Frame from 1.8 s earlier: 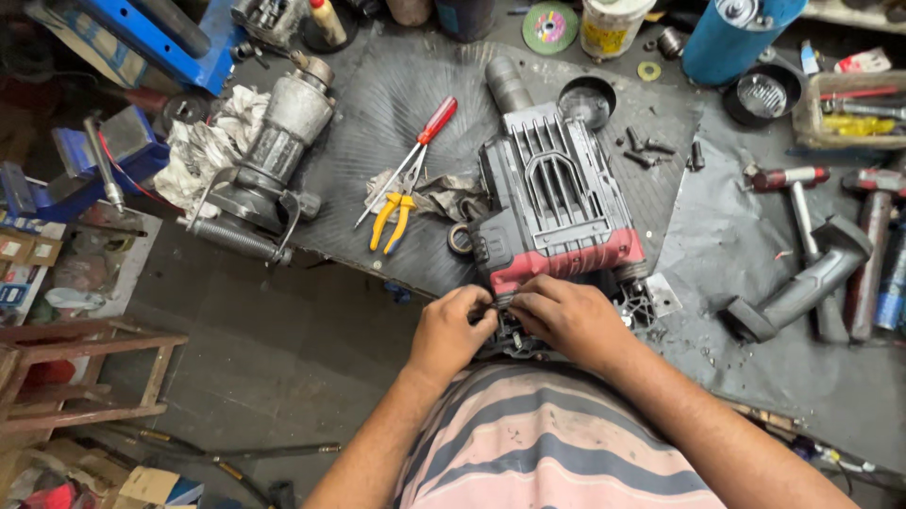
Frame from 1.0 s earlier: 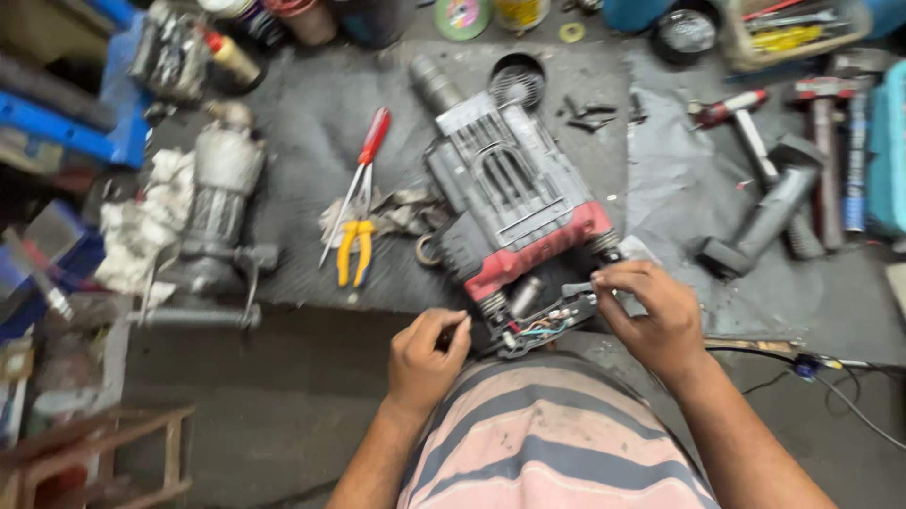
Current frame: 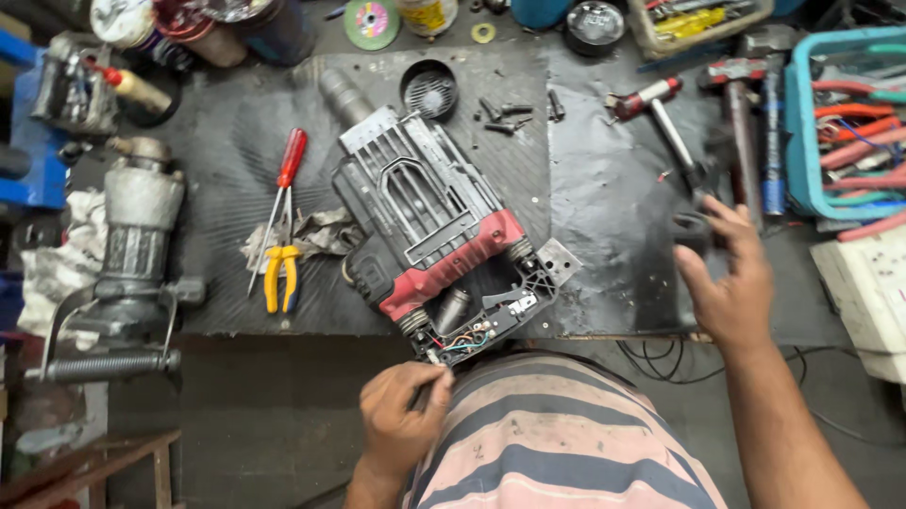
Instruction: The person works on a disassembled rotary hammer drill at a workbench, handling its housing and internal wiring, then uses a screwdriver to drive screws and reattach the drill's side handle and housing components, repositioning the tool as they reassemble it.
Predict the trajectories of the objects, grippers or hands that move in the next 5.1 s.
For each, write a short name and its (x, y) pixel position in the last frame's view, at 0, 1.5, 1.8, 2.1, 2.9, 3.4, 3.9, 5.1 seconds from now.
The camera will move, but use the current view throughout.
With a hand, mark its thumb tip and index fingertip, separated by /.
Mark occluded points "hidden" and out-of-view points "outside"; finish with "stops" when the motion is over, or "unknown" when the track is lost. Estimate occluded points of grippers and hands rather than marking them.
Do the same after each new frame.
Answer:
grey and red rotary hammer drill: (425, 215) (425, 212) (430, 211) (448, 231) (460, 251) (457, 243) (448, 226) (476, 239)
dark grey plastic handle cover: (694, 247) (486, 332) (474, 322) (479, 325) (474, 315) (467, 306) stops
left hand: (453, 376)/(443, 366) (420, 366)/(404, 334) (419, 371)/(399, 345) (436, 405)/(402, 368) (434, 413)/(409, 376) (425, 389)/(404, 367) (423, 382)/(408, 362) (427, 377)/(402, 357)
right hand: (668, 252)/(692, 222) (547, 295)/(548, 253) (541, 295)/(548, 254) (549, 303)/(551, 257) (552, 300)/(557, 261) (546, 296)/(554, 259) (533, 284)/(541, 253) (559, 297)/(568, 268)

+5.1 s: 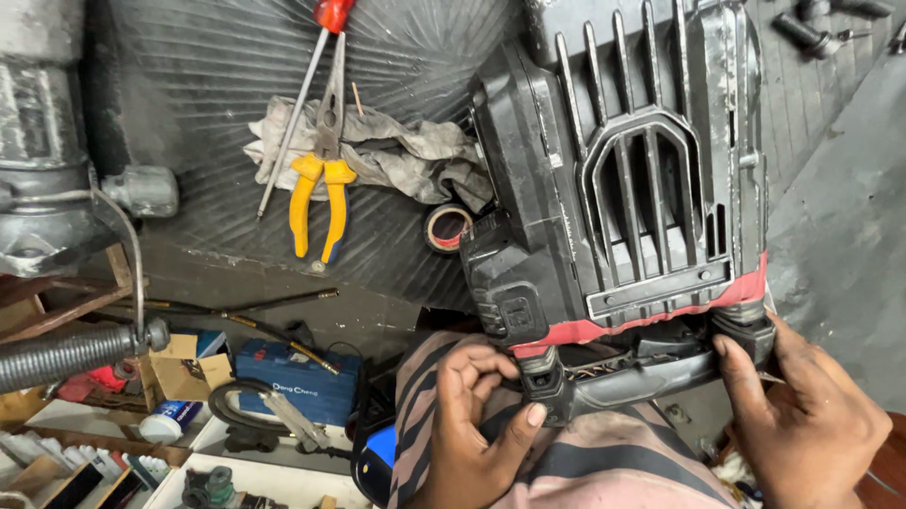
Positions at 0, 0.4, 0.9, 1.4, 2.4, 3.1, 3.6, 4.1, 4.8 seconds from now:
grey and red rotary hammer drill: (644, 212) (645, 203) (640, 206) (654, 211) (642, 212) (623, 202) (626, 220) (618, 189) (611, 182)
dark grey plastic handle cover: (644, 383) (641, 386) (654, 391) (646, 395) (652, 398) (680, 379) (676, 389) (574, 384) (550, 385)
left hand: (539, 411)/(494, 351) (542, 409)/(498, 349) (512, 374)/(498, 356) (508, 371)/(486, 364) (531, 385)/(512, 376) (514, 374)/(510, 374) (502, 389)/(498, 369) (519, 375)/(495, 351) (503, 351)/(488, 340)
right hand: (733, 345)/(769, 315) (677, 402)/(697, 386) (529, 421)/(569, 393) (530, 407)/(566, 383) (526, 400)/(561, 372) (520, 402)/(555, 355) (533, 405)/(555, 360) (583, 353)/(559, 328) (558, 369)/(560, 349)

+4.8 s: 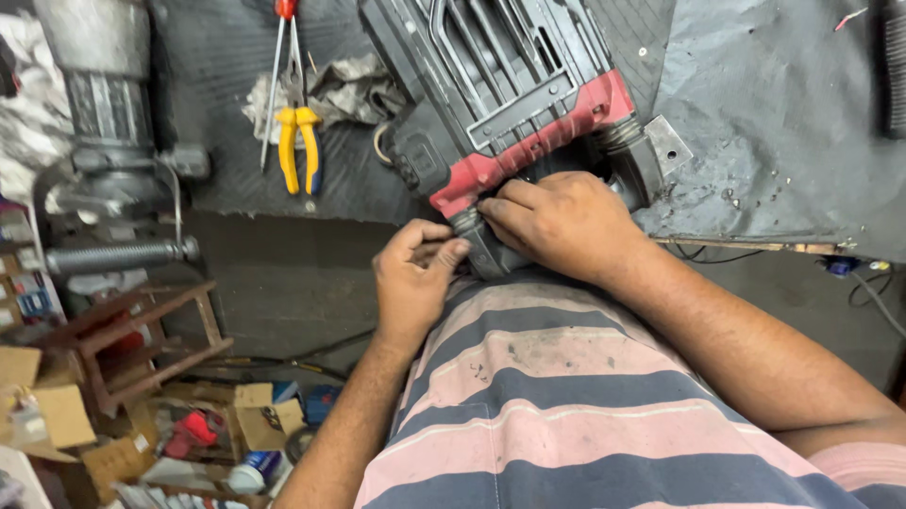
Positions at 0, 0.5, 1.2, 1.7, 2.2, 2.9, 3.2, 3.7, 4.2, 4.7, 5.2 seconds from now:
grey and red rotary hammer drill: (493, 57) (503, 59) (524, 70) (552, 80) (520, 76) (490, 78) (491, 80) (491, 82) (506, 91) (495, 71) (492, 54)
dark grey plastic handle cover: (503, 259) (635, 172) (579, 230) (583, 235) (573, 228) (499, 256) (494, 257) (490, 256) (497, 256) (618, 199) (588, 211)
left hand: (461, 241)/(450, 237) (487, 245)/(471, 245) (497, 254)/(490, 253) (507, 266)/(487, 261) (494, 257)/(454, 265) (602, 217)/(601, 168) (595, 203)/(594, 184) (597, 198)/(596, 187) (599, 199)/(598, 193) (624, 229)/(601, 171) (554, 242)/(549, 219)
right hand: (495, 229)/(492, 209) (493, 254)/(510, 215) (663, 178)/(665, 148) (669, 193)/(707, 174) (653, 182)/(659, 151) (643, 126)/(643, 112) (647, 136)/(649, 120) (682, 128)/(669, 112) (643, 152)/(665, 125) (676, 155)/(695, 126) (635, 197)/(662, 148)

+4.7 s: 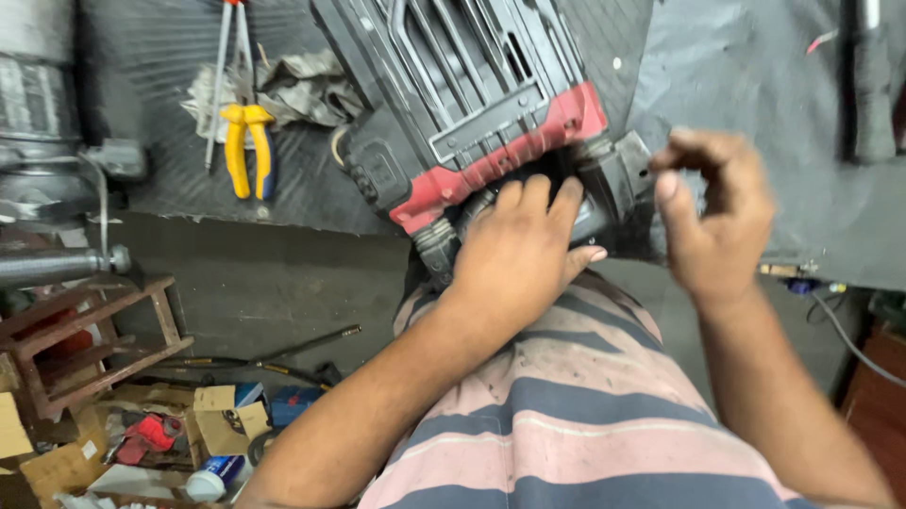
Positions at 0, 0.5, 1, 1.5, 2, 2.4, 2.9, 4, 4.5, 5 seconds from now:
grey and red rotary hammer drill: (460, 78) (456, 61) (470, 48) (445, 63) (452, 57) (444, 55) (430, 70) (451, 55) (451, 64) (460, 65)
dark grey plastic handle cover: (587, 219) (556, 233) (525, 240) (537, 237) (542, 232) (541, 222) (532, 226) (548, 225) (588, 206) (592, 213)
small yellow screwdriver: hidden hidden hidden hidden hidden hidden hidden hidden (685, 176) (654, 161)
left hand: (593, 251)/(571, 190) (520, 268)/(514, 244) (295, 168)/(282, 147) (459, 307)/(484, 252) (467, 306)/(496, 239) (495, 282)/(504, 217) (513, 250)/(487, 202) (523, 266)/(518, 205) (561, 236)/(562, 178) (551, 231)/(562, 183)
right hand: (647, 175)/(667, 146) (606, 217)/(634, 169) (602, 186)/(615, 166) (592, 186)/(628, 154) (589, 190)/(618, 162) outside outside (753, 72)/(751, 74) (660, 179)/(661, 159) (661, 160)/(668, 154)

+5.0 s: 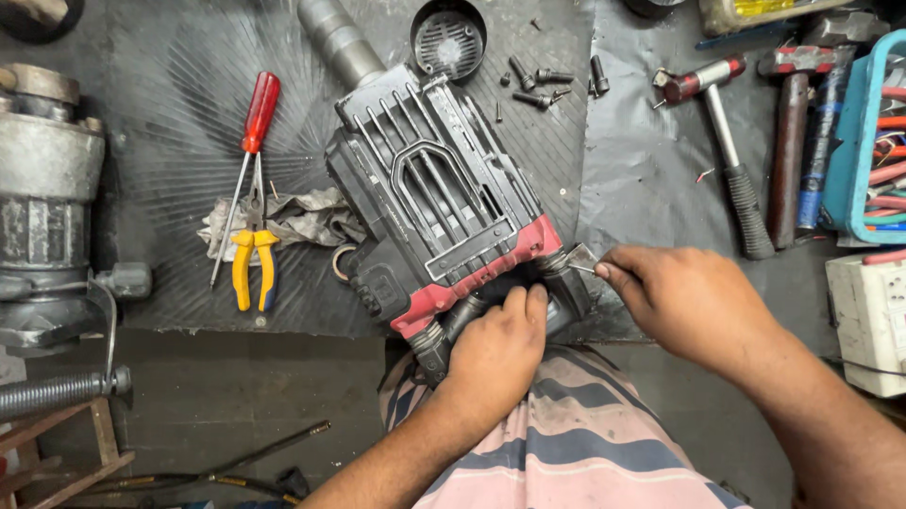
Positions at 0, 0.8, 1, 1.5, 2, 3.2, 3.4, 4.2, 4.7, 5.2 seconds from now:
grey and red rotary hammer drill: (442, 201) (441, 202) (444, 201) (442, 203) (447, 201) (443, 203) (428, 206) (394, 222) stops
dark grey plastic handle cover: (558, 314) (556, 316) (557, 313) (557, 315) (560, 315) (553, 320) (547, 323) (524, 336) stops
small yellow screwdriver: (600, 274) (597, 277) (596, 278) hidden hidden (650, 277) (607, 290) (583, 281) (562, 277) (590, 276)
left hand: (525, 330)/(531, 290) (528, 330)/(533, 289) (528, 329)/(532, 290) (529, 331)/(531, 299) (530, 326)/(529, 300) (551, 349)/(529, 280) (549, 349)/(530, 291) (532, 359)/(510, 321) stops
right hand: (606, 275)/(610, 268) (576, 276)/(592, 269) (579, 290)/(592, 271) (560, 285)/(556, 251) (580, 291)/(601, 258) (621, 276)/(622, 274) (584, 297)/(586, 281) (581, 303)/(573, 265) (575, 296)/(565, 276) (583, 281)/(581, 272)

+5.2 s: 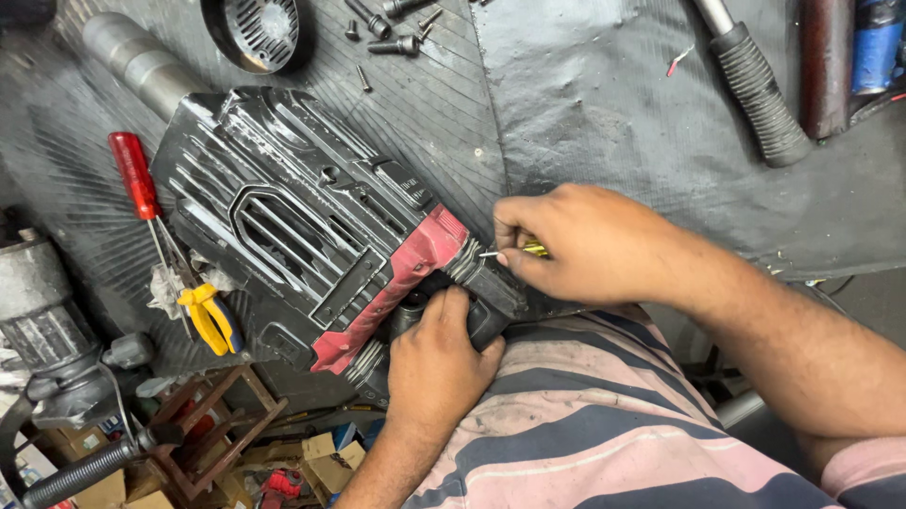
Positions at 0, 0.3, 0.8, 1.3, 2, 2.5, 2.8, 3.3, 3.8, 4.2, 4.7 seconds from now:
grey and red rotary hammer drill: (297, 240) (297, 240) (301, 238) (301, 233) (303, 235) (305, 232) (309, 226) (317, 216) (320, 220) (283, 260) (338, 213)
dark grey plastic handle cover: (486, 322) (485, 323) (489, 320) (483, 324) (482, 325) (481, 326) (493, 315) (489, 310) (483, 316) (430, 365) (495, 307)
small yellow screwdriver: (524, 250) (515, 241) (525, 277) (528, 259) (519, 244) (538, 251) (528, 279) (522, 236) (525, 239) (431, 430) (354, 395)
left hand: (497, 339)/(466, 306) (498, 340)/(465, 311) (499, 340)/(468, 303) (501, 337)/(461, 281) (503, 333)/(458, 281) (504, 326)/(451, 274) (518, 337)/(465, 269) (521, 328)/(470, 276) (514, 329)/(465, 276) (453, 442)/(419, 370) (359, 403)/(354, 383)
right hand: (513, 262)/(514, 246) (506, 253)/(511, 245) (505, 296)/(519, 287) (501, 274)/(479, 246) (502, 283)/(491, 250) (503, 293)/(488, 239) (494, 300)/(490, 237) (491, 294)/(480, 207) (502, 275)/(511, 223) (442, 455)/(438, 441) (446, 354)/(428, 342)

